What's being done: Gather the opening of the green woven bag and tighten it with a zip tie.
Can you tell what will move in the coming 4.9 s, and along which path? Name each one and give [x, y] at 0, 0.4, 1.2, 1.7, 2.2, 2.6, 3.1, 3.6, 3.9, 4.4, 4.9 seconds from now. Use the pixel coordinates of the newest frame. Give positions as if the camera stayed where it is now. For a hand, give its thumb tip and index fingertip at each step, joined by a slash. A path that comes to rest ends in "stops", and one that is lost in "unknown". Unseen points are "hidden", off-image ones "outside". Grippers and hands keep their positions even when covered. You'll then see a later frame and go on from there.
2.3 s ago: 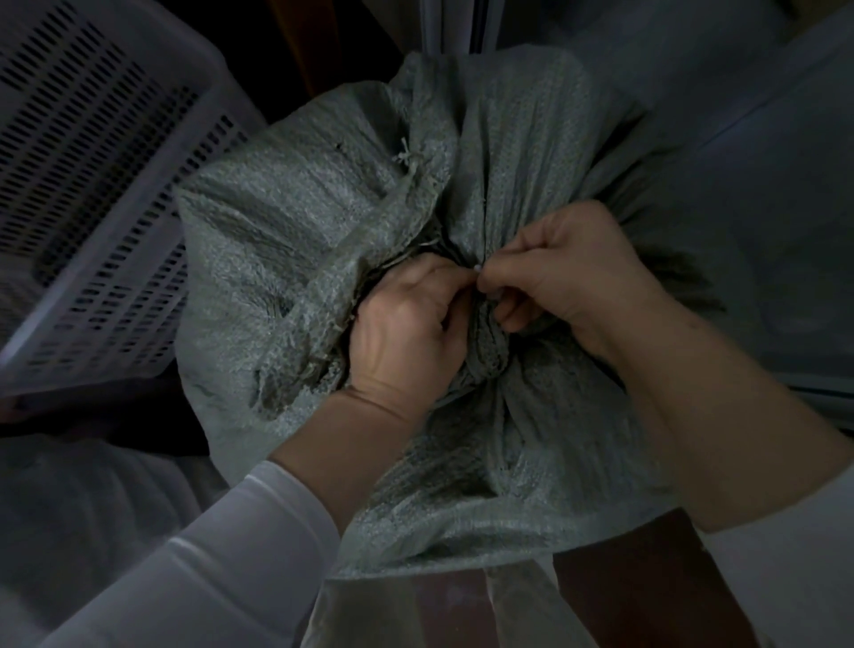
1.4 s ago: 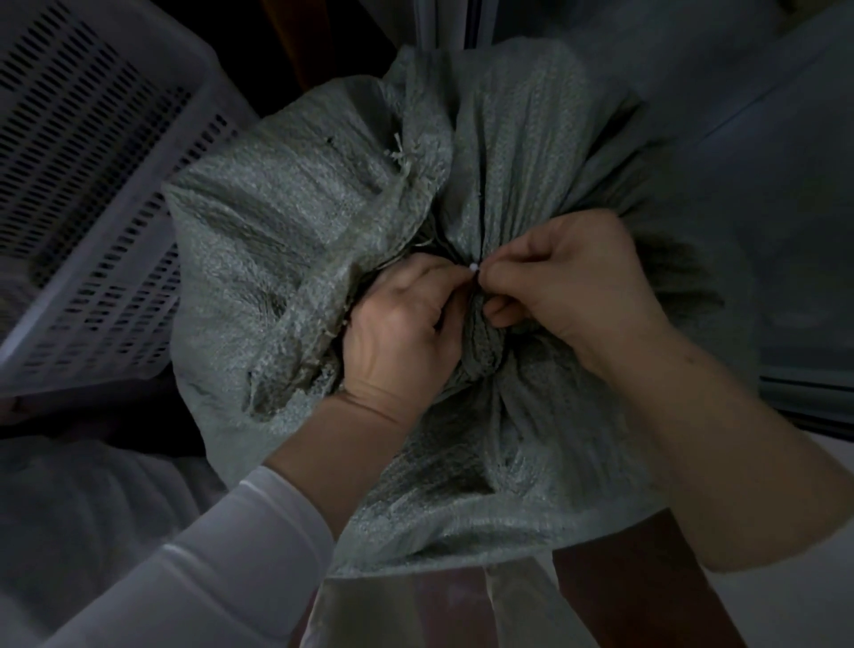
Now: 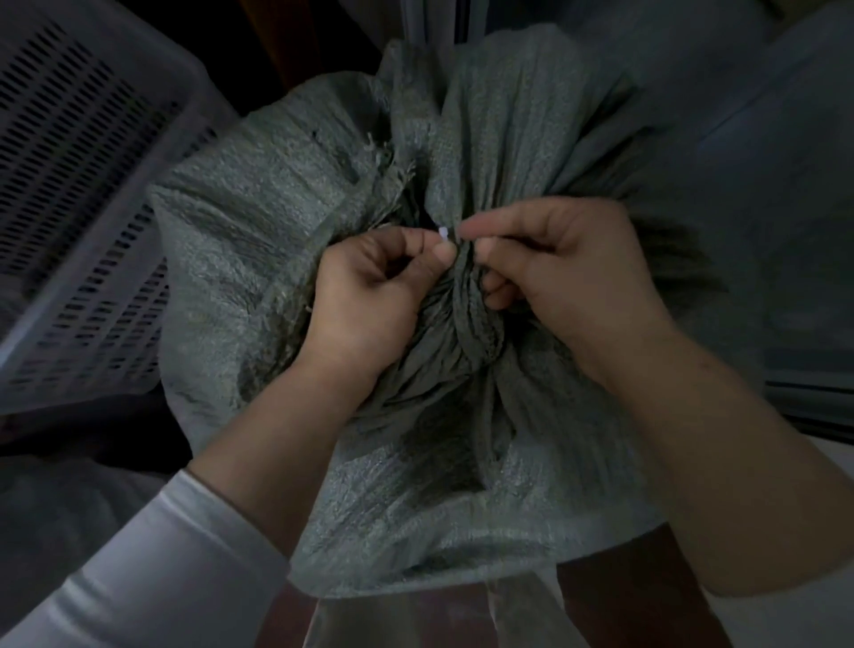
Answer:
white zip tie: [444, 234] [457, 243] [460, 246] [472, 252] [463, 252] [466, 254] [474, 257] [472, 254] [483, 278] [465, 260] [447, 259]
left hand: [449, 247]/[459, 250] [464, 254]/[475, 261] [460, 259]/[472, 262] [470, 259]/[479, 264] [470, 256]/[479, 269] [466, 260]/[477, 274] [477, 263]/[471, 270] [467, 262]/[476, 276] [470, 284]/[475, 289] [454, 270]/[466, 272] [455, 269]/[461, 282]
right hand: [482, 240]/[458, 226] [453, 250]/[460, 248] [468, 250]/[461, 254] [474, 242]/[469, 251] [463, 255]/[467, 256] [470, 246]/[463, 253] [479, 236]/[489, 260] [493, 281]/[496, 210] [493, 264]/[484, 256] [489, 295]/[478, 294] [468, 264]/[461, 268]

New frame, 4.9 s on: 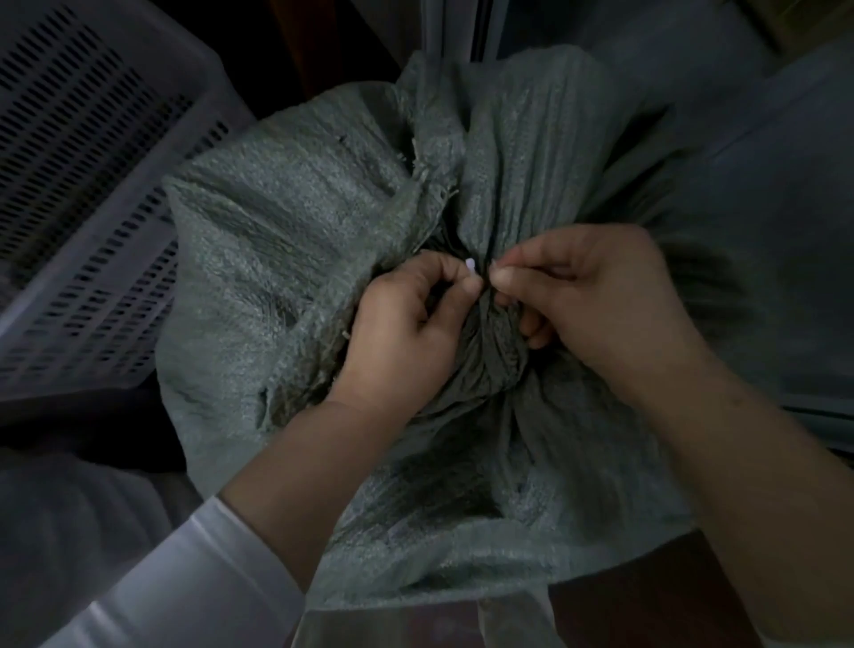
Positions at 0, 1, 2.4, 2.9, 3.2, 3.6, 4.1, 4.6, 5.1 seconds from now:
green woven bag: [447, 327] [457, 322] [454, 318] [452, 318] [451, 319] [456, 313] [453, 301] [478, 310] [482, 315]
white zip tie: [471, 266] [492, 268] [508, 289] [510, 290] [504, 288] [530, 277] [516, 221] [560, 256] [542, 272]
left hand: [479, 276]/[483, 290] [485, 277]/[489, 283] [479, 292]/[489, 289] [482, 292]/[493, 283] [479, 296]/[492, 285] [560, 312]/[528, 278] [538, 304]/[486, 251] [538, 311]/[521, 247] [548, 280]/[537, 269]
right hand: [492, 272]/[487, 275] [490, 282]/[533, 252] [505, 313]/[518, 275] [505, 303]/[501, 277] [498, 287]/[501, 286] [523, 256]/[515, 271] [532, 183]/[516, 203] [588, 232]/[592, 247] [554, 284]/[571, 256]

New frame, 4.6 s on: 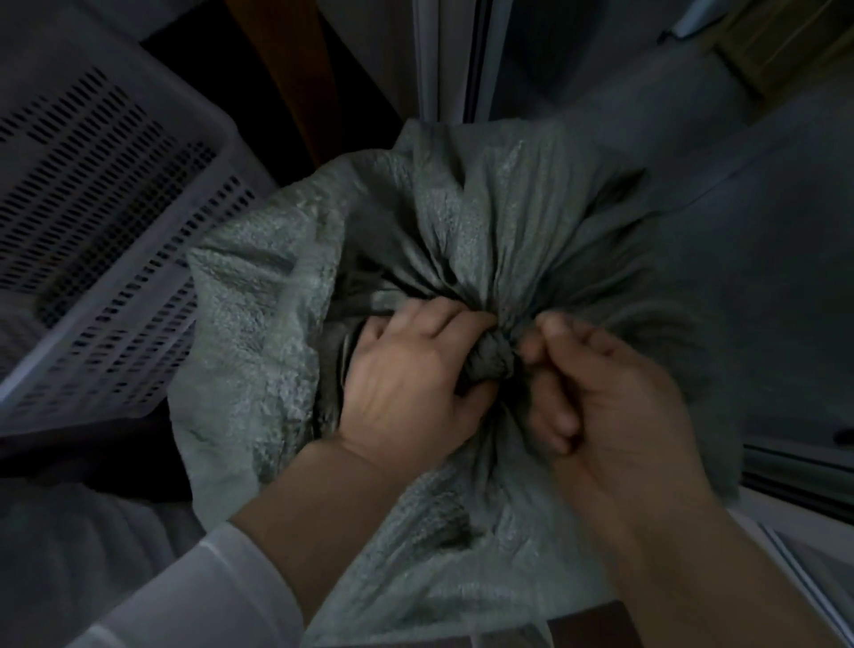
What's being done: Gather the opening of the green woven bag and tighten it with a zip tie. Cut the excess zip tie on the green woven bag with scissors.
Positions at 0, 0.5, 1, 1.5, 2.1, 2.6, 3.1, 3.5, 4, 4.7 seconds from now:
green woven bag: [454, 377] [451, 380] [452, 383] [444, 399] [457, 402] stops
white zip tie: [515, 345] [503, 352] [490, 341] [525, 339] stops
left hand: [504, 382]/[493, 320] [512, 355]/[507, 340] [502, 348]/[514, 325] [484, 396]/[482, 297] unknown
right hand: [542, 319]/[541, 338] [519, 358]/[529, 340] [501, 331]/[508, 318] [577, 312]/[552, 299] unknown

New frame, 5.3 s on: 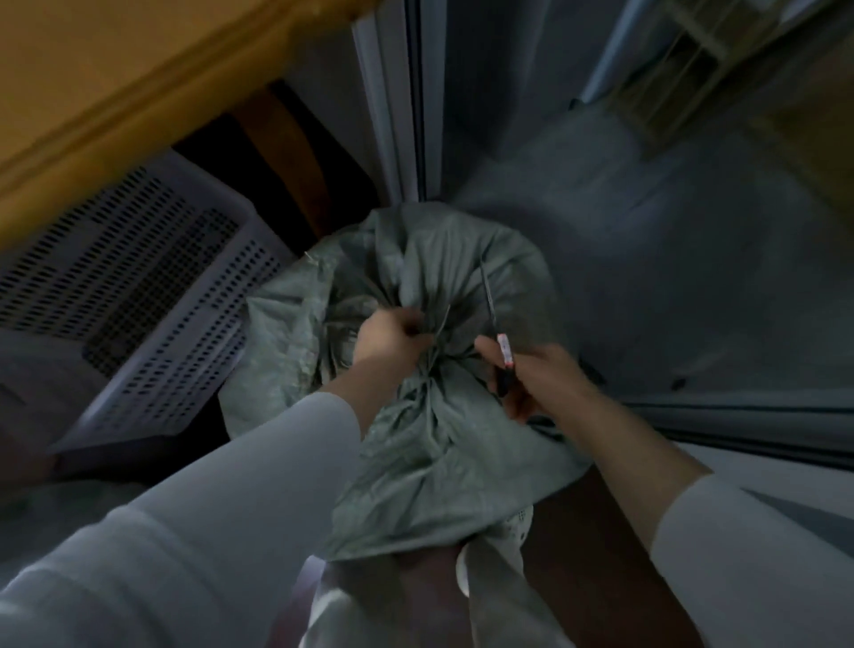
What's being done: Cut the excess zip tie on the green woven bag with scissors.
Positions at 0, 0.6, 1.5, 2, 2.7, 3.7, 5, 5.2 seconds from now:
black-handled scissors: [499, 337] [478, 372] [467, 358] [450, 348] [442, 287] outside hidden hidden
left hand: [433, 332]/[422, 316] [437, 302]/[422, 306] [441, 297]/[420, 298] [443, 296]/[426, 302] [316, 314]/[323, 321] outside [380, 382]/[330, 303] [387, 389]/[321, 298]
right hand: [469, 340]/[485, 379] [470, 392]/[524, 402] [461, 370]/[503, 381] [439, 368]/[476, 364] [411, 338]/[462, 343] outside [437, 370]/[436, 324] [434, 374]/[430, 313]

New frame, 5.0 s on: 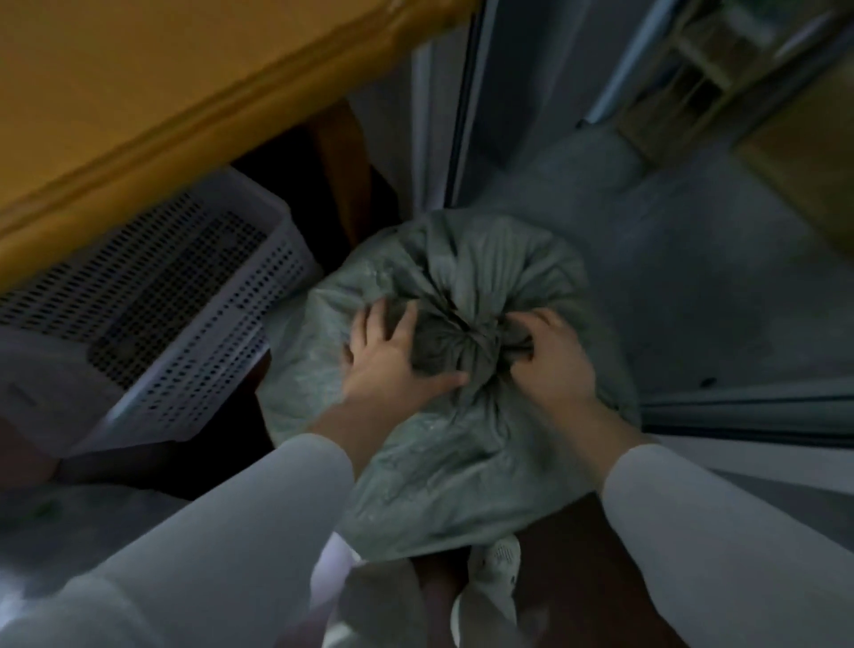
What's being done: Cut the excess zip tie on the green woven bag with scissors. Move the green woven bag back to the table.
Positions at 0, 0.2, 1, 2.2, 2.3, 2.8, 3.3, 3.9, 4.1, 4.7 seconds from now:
green woven bag: [451, 381] [451, 381] [443, 386] [709, 248] outside hidden hidden hidden hidden outside
left hand: [466, 369]/[409, 293] [462, 378]/[394, 289] [390, 367]/[355, 329] unknown
right hand: [514, 358]/[507, 316] [507, 364]/[498, 306] [450, 367]/[455, 319] unknown

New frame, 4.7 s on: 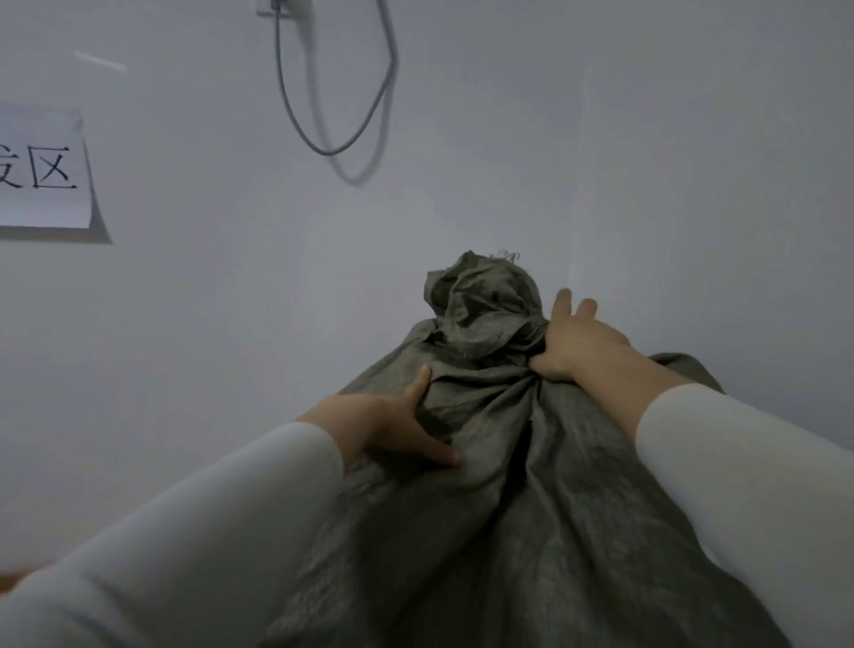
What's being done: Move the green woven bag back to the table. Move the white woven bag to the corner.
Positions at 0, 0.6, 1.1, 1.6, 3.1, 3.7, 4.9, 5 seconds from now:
green woven bag: [514, 481] [524, 547] [517, 646] [522, 632] outside stops
left hand: [461, 460]/[429, 364] [491, 510]/[454, 424] [413, 609]/[309, 485] [410, 564]/[332, 482] outside unknown
right hand: [530, 359]/[568, 291] [520, 447]/[517, 399] [515, 581]/[549, 473] [585, 618]/[626, 536] unknown

